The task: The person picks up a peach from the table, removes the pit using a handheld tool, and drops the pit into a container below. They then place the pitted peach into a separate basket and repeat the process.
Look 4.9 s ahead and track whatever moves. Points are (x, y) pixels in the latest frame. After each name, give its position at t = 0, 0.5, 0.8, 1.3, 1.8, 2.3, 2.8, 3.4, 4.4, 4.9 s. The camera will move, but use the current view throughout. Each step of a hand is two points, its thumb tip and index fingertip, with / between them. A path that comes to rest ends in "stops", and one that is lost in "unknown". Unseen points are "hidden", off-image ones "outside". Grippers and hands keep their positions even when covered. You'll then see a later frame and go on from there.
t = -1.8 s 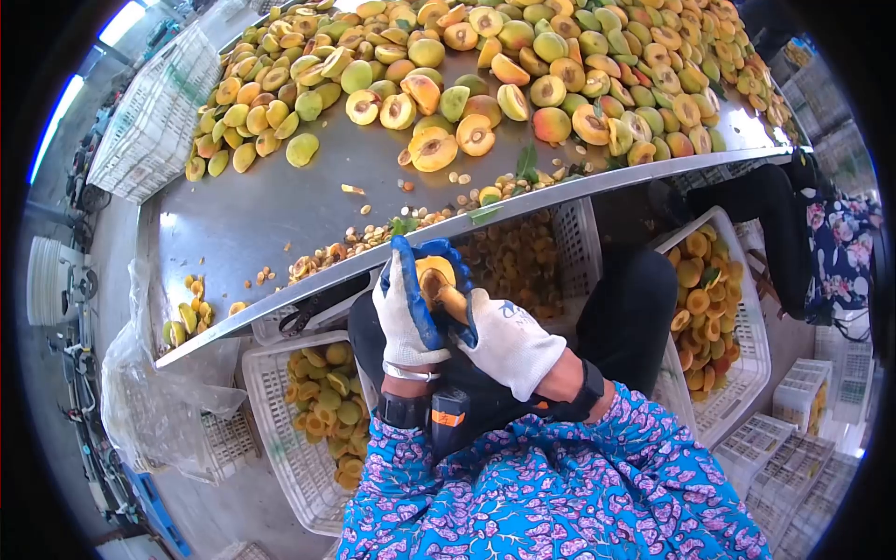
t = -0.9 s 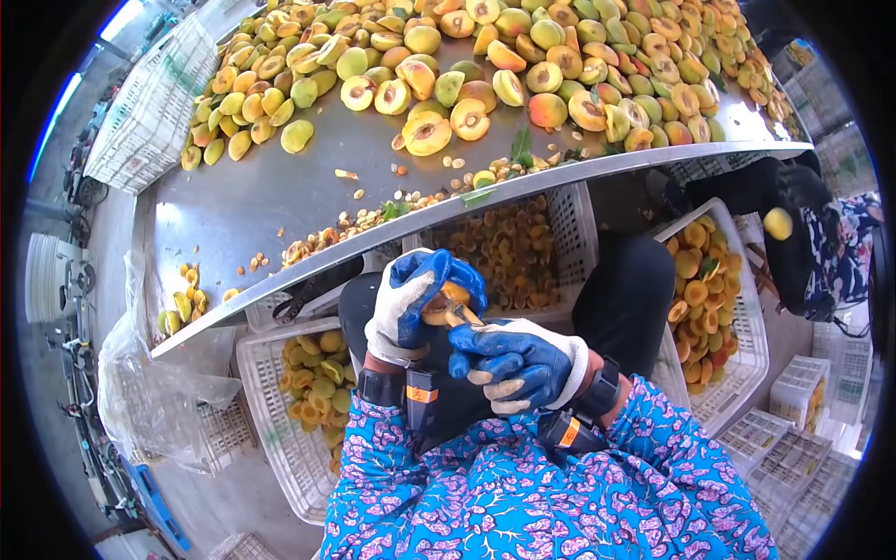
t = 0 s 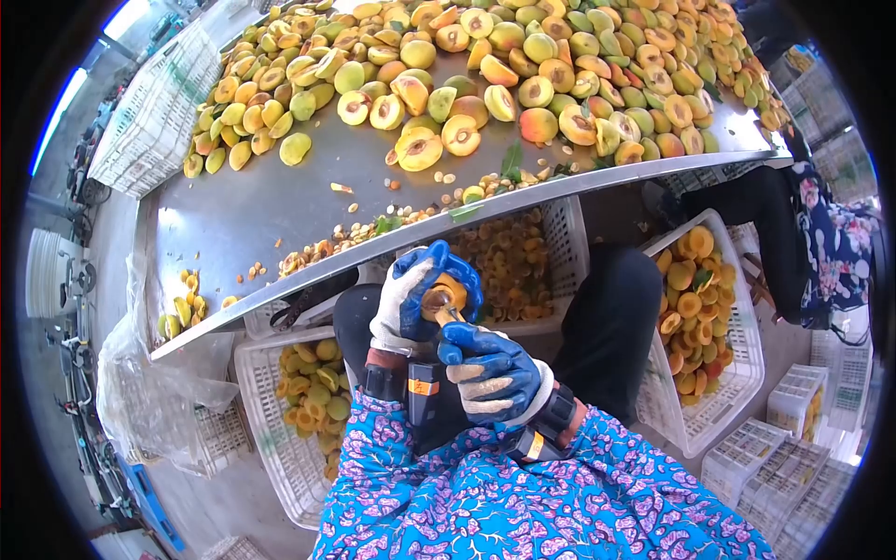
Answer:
wooden-handled pitting tool: (449, 319) (488, 296) (511, 276) (501, 307) (498, 299) (457, 269) (437, 287) (483, 245) (446, 316) (437, 307)
yellow peach half: (444, 297) (465, 285) (436, 273) hidden hidden hidden hidden hidden hidden hidden
green-yellow peach half: (295, 147) (295, 147) (295, 147) (295, 147) (298, 140) (340, 253) (395, 276) (417, 289) (435, 292) (421, 284)
left hand: (438, 250)/(459, 271) (444, 240)/(471, 256) (392, 235)/(430, 238) (267, 308)/(255, 302) (305, 141)/(288, 133) (292, 237)/(332, 209) (350, 258)/(390, 229) (379, 268)/(414, 247) (416, 260)/(436, 263) (382, 253)/(415, 247)
right hand: (462, 332)/(451, 358) (499, 310)/(486, 343) (502, 301)/(498, 303) (501, 325)/(514, 317) (496, 315)/(512, 306) (452, 303)/(469, 290) (429, 320)/(445, 305) (464, 282)/(485, 272) (444, 348)/(459, 338) (432, 336)/(453, 323)

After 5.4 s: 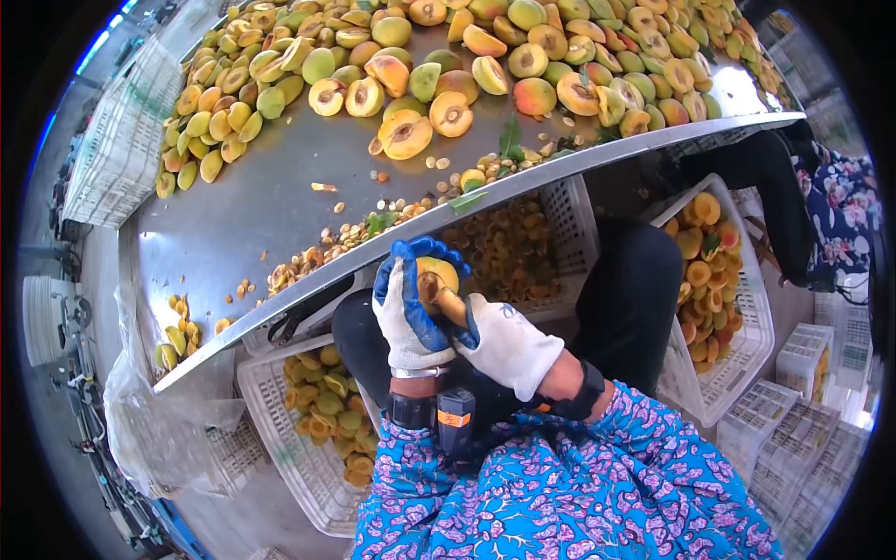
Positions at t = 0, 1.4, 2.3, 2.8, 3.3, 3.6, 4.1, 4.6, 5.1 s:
wooden-handled pitting tool: (448, 304) (473, 338) (488, 330) (465, 327) (511, 285) (515, 272) (529, 275) (533, 252) (455, 308)
green-yellow peach half: (435, 280) (457, 315) (468, 313) (462, 303) (431, 282) (276, 370) hidden hidden hidden
orange-red peach half: (451, 115) (451, 115) (451, 115) (451, 115) (451, 115) (451, 115) (457, 113) (409, 231) (428, 290)
left hand: (398, 254)/(427, 245) (442, 278)/(465, 290) (464, 284)/(479, 280) (446, 265)/(472, 271) (381, 246)/(423, 238) (245, 347)/(258, 332) (469, 114)/(443, 70) (401, 205)/(418, 180) (374, 277)/(421, 244)
right hand: (452, 337)/(468, 315) (477, 358)/(476, 393) (493, 359)/(502, 344) (485, 333)/(478, 373) (506, 310)/(497, 328) (514, 301)/(525, 294) (529, 297)/(538, 298) (528, 292)/(540, 279) (461, 344)/(479, 317)

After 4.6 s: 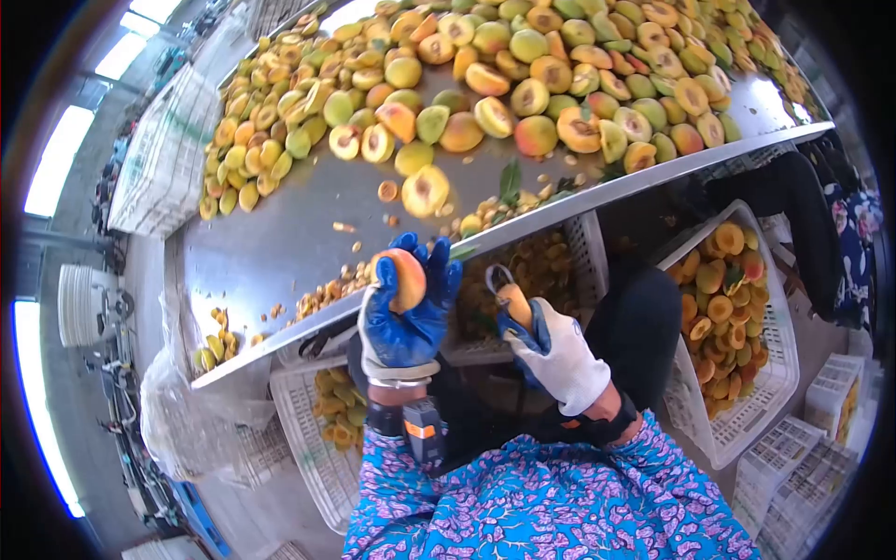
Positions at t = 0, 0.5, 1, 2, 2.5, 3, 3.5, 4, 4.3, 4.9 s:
wooden-handled pitting tool: (514, 301) (441, 347) (443, 362) (452, 377) (467, 388) (466, 398) (475, 394) (503, 348) (514, 320) (528, 323)
orange-red peach half: (400, 280) (416, 332) (429, 344) (437, 359) (452, 376) (451, 385) (460, 382) (452, 343) (313, 388) hidden
large yellow peach half: (426, 192) (426, 192) (426, 192) (426, 192) (426, 192) (426, 192) (426, 192) (426, 192) (426, 192) (443, 177)
left hand: (384, 264)/(403, 238) (365, 322)/(406, 294) (401, 318)/(423, 319) (417, 319)/(447, 339) (459, 332)/(470, 356) (471, 352)/(482, 357) (486, 351)/(492, 348) (415, 302)/(451, 296) (281, 361)/(302, 344) (455, 186)/(424, 161)
right hand: (504, 338)/(521, 326) (445, 379)/(462, 357) (444, 393)/(453, 375) (449, 401)/(459, 418) (466, 408)/(472, 429) (466, 415)/(473, 441) (481, 404)/(473, 435) (511, 370)/(500, 403) (505, 344)/(514, 351) (521, 340)/(523, 338)

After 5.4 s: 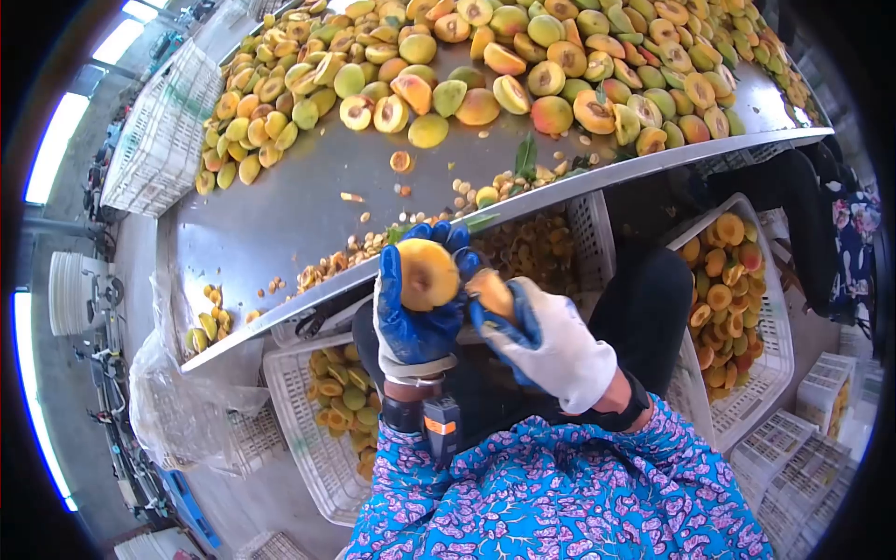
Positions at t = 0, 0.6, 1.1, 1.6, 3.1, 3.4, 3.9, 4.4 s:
wooden-handled pitting tool: (491, 294) (458, 332) (471, 351) (481, 367) (477, 322) (547, 288) (535, 302) (528, 312)
large yellow peach half: (424, 274) (441, 310) (452, 333) (466, 354) (468, 301) (452, 293) hidden hidden
left hand: (381, 257)/(422, 228) (410, 286)/(436, 274) (442, 307)/(458, 304) (472, 319)/(483, 324) (435, 265)/(470, 263) (407, 261)/(440, 254) (292, 327)/(280, 324) (414, 109)/(390, 92)
right hand: (486, 328)/(504, 310) (456, 363)/(473, 344) (465, 370)/(470, 399) (481, 381)/(480, 413) (490, 332)/(485, 354) (539, 312)/(522, 340) (533, 324)/(543, 324) (527, 327)/(539, 321)

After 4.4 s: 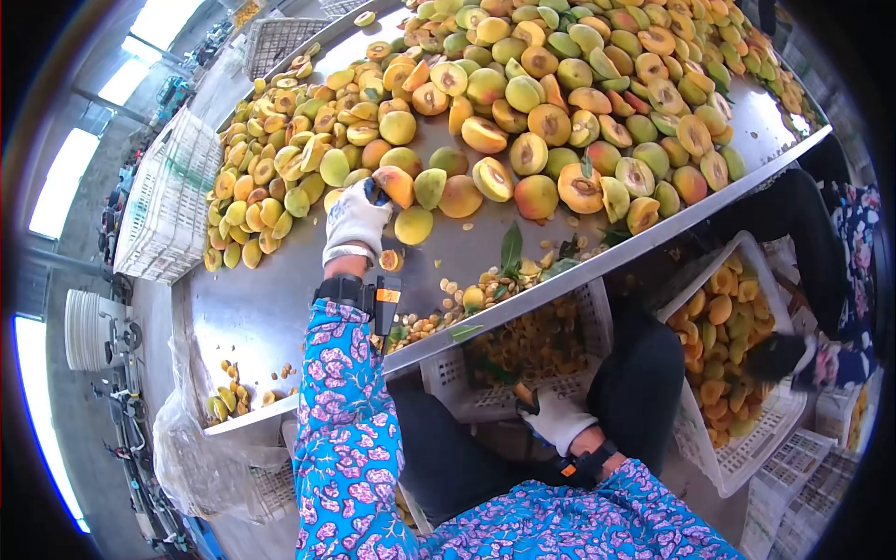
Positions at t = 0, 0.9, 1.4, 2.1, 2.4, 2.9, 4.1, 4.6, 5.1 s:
wooden-handled pitting tool: (524, 395) (524, 390) (521, 379) (452, 432) (457, 439) (451, 451) hidden hidden hidden
pale yellow peach half: (370, 196) (399, 235) (362, 354) (427, 421) (437, 425) (436, 428) hidden (456, 438) (468, 439)
left hand: (395, 206)/(371, 187) (397, 234)/(384, 224) (329, 351)/(356, 321) (381, 404)/(411, 380) (410, 404)/(427, 389) (413, 403)/(447, 397) unknown
right hand: (521, 411)/(536, 401) (519, 408)/(537, 397) (508, 406)/(517, 397) (452, 464)/(471, 442) (454, 466)/(469, 453) (455, 466)/(451, 492) unknown

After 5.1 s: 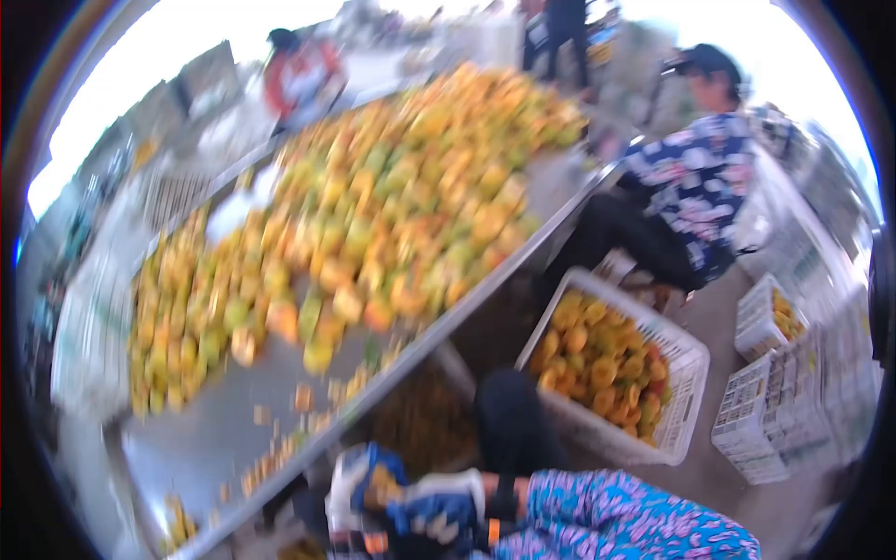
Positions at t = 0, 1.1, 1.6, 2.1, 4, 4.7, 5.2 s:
wooden-handled pitting tool: hidden (428, 465) (419, 458) (417, 460) (401, 447) (412, 449) (407, 430)
yellow-green peach half: (318, 356) (318, 356) (320, 344) (314, 382) (304, 469) hidden hidden
red-centered peach half: (244, 346) (244, 346) (244, 346) (244, 346) (244, 346) (243, 341) (265, 397)
left hand: (389, 477)/(391, 467) (243, 522)/(232, 519) (332, 350)/(310, 336) (317, 393)/(299, 363) (296, 471)/(274, 453) (250, 342)/(231, 320) (251, 384)/(258, 377)
right hand: (392, 492)/(399, 513) (436, 477)/(443, 472) (426, 470)/(433, 463) (423, 472)/(433, 464) (404, 461)/(417, 476) (413, 463)/(426, 459) (404, 448)/(407, 443)

